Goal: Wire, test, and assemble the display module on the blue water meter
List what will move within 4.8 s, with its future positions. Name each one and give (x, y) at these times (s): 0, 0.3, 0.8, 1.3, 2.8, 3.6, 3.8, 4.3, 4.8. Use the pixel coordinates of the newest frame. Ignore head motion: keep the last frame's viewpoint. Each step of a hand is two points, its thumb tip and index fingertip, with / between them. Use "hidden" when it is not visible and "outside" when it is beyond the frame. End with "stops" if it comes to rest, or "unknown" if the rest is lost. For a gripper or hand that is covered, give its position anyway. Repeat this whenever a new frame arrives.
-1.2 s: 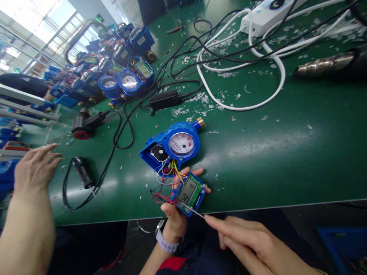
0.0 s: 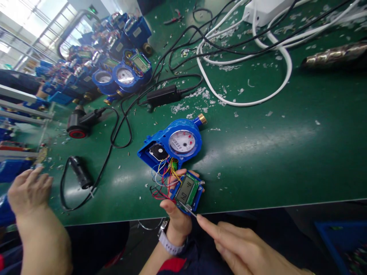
LCD display module in blue case: (188, 192) (188, 193) (187, 191) (184, 197) (183, 194) (184, 196) (185, 196) (184, 195) (181, 196)
green-handled screwdriver: (199, 218) (198, 217) (197, 216) (205, 222) (203, 235) (206, 238) (199, 230) (198, 227) (199, 235)
left hand: (161, 202)/(190, 171) (162, 201)/(190, 171) (170, 188)/(189, 168) (147, 205)/(183, 176) (150, 203)/(185, 175) (155, 207)/(187, 174) (156, 208)/(188, 175) (155, 209)/(183, 173) (149, 204)/(185, 175)
right hand: (220, 245)/(194, 217) (222, 243)/(193, 218) (216, 237)/(192, 213) (233, 241)/(200, 225) (208, 242)/(184, 222) (204, 243)/(184, 229) (206, 251)/(185, 231) (213, 250)/(185, 222) (202, 243)/(180, 225)

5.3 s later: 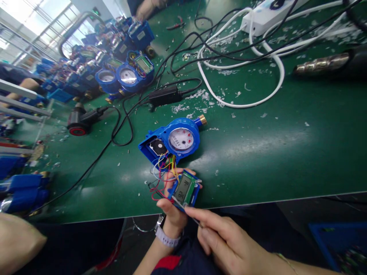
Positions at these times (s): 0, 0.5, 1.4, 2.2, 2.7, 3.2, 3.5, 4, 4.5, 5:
green-handled screwdriver: (198, 222) (194, 221) hidden (193, 208) (201, 207) hidden hidden hidden hidden hidden
left hand: (155, 198)/(187, 172) (152, 200)/(183, 173) (170, 209)/(186, 173) (186, 204)/(189, 168) (180, 227)/(187, 173) (189, 223)/(193, 170) (192, 221)/(190, 169) (189, 209)/(191, 169) (195, 223)/(192, 168) (192, 223)/(189, 167)
right hand: (201, 230)/(182, 210) (210, 243)/(183, 215) (200, 222)/(174, 195) (192, 207)/(169, 192) (205, 210)/(181, 198) (231, 224)/(199, 219) (228, 229)/(191, 208) (225, 228)/(186, 204) (215, 226)/(182, 202) (209, 219)/(175, 197)

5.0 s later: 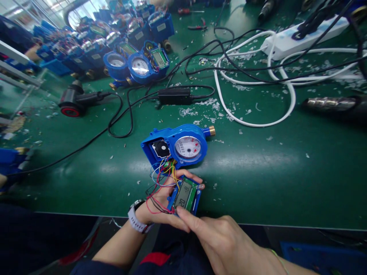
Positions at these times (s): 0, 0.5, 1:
left hand: (188, 240)/(192, 178) (187, 239)/(191, 177) (184, 231)/(188, 170)
right hand: (204, 236)/(173, 208) (192, 239)/(174, 207) (194, 228)/(172, 202)

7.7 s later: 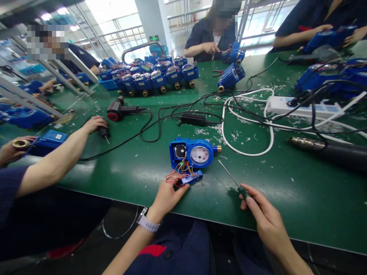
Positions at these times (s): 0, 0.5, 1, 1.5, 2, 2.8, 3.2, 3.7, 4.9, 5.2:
LCD display module in blue case: (192, 178) (194, 189) (189, 190) (184, 194) (184, 203) (188, 212) (189, 212) (187, 212) (191, 206) (191, 206)
green-handled screwdriver: (237, 185) (217, 176) (211, 172) (208, 183) (205, 173) (203, 183) (227, 203) (213, 205) (214, 207) (213, 209)
blue water meter with open compartment: (192, 154) (192, 154) (192, 154) (194, 156) (193, 161) (195, 166) (193, 165) stops
left hand: (188, 185)/(186, 178) (185, 187)/(191, 186) (176, 204)/(171, 188) (196, 210)/(175, 177) (187, 218)/(183, 184) (191, 230)/(186, 192) (191, 231)/(185, 191) (192, 228)/(183, 190) (197, 221)/(188, 186) (198, 220)/(188, 185)
right hand: (246, 196)/(240, 187) (205, 180)/(206, 184) (194, 183)/(208, 192) (190, 195)/(204, 202) (199, 179)/(200, 185) (197, 186)/(199, 190) (229, 207)/(222, 189) (227, 212)/(212, 208) (233, 223)/(214, 208) (233, 230)/(211, 209)

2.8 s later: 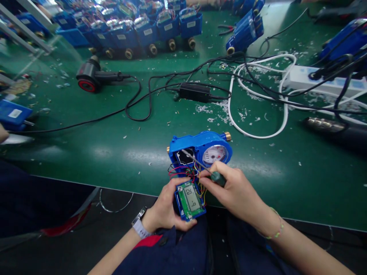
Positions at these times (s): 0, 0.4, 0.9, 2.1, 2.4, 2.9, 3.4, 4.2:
LCD display module in blue case: (190, 200) (190, 200) (189, 201) (193, 196) (194, 196) (191, 187) (181, 168) (182, 167)
green-handled screwdriver: (210, 173) (242, 198) (225, 201) (223, 200) (221, 201) (212, 189) (198, 170) (192, 163)
blue water meter with open compartment: (201, 153) (198, 151) (198, 151) (198, 151) (198, 151) (198, 144) (199, 132) (202, 132)
left hand: (193, 218)/(188, 181) (193, 219)/(187, 179) (194, 217)/(185, 180) (201, 212)/(191, 175) (202, 211)/(191, 174) (197, 198)/(188, 166) (187, 176)/(176, 152) (190, 177)/(175, 153)
right hand: (203, 176)/(205, 181) (244, 202)/(234, 181) (244, 211)/(224, 204) (246, 218)/(223, 202) (245, 225)/(219, 203) (229, 207)/(211, 189) (211, 179)/(199, 170) (204, 173)/(193, 166)

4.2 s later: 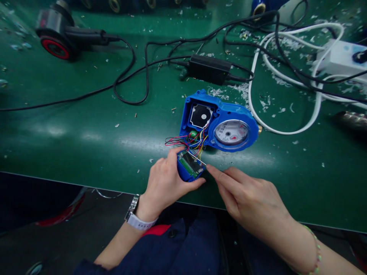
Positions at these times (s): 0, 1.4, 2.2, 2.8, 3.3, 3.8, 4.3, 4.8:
green-handled screwdriver: (206, 165) (213, 171) (203, 161) (203, 158) (201, 155) (203, 157) (204, 156) (206, 156)
right hand: (224, 179)/(206, 167) (221, 182)/(205, 166) (232, 178)/(205, 162) (226, 171)/(204, 161) (221, 165)/(204, 161) (223, 169)/(204, 160) (216, 163)/(198, 159) (218, 162)/(203, 158)

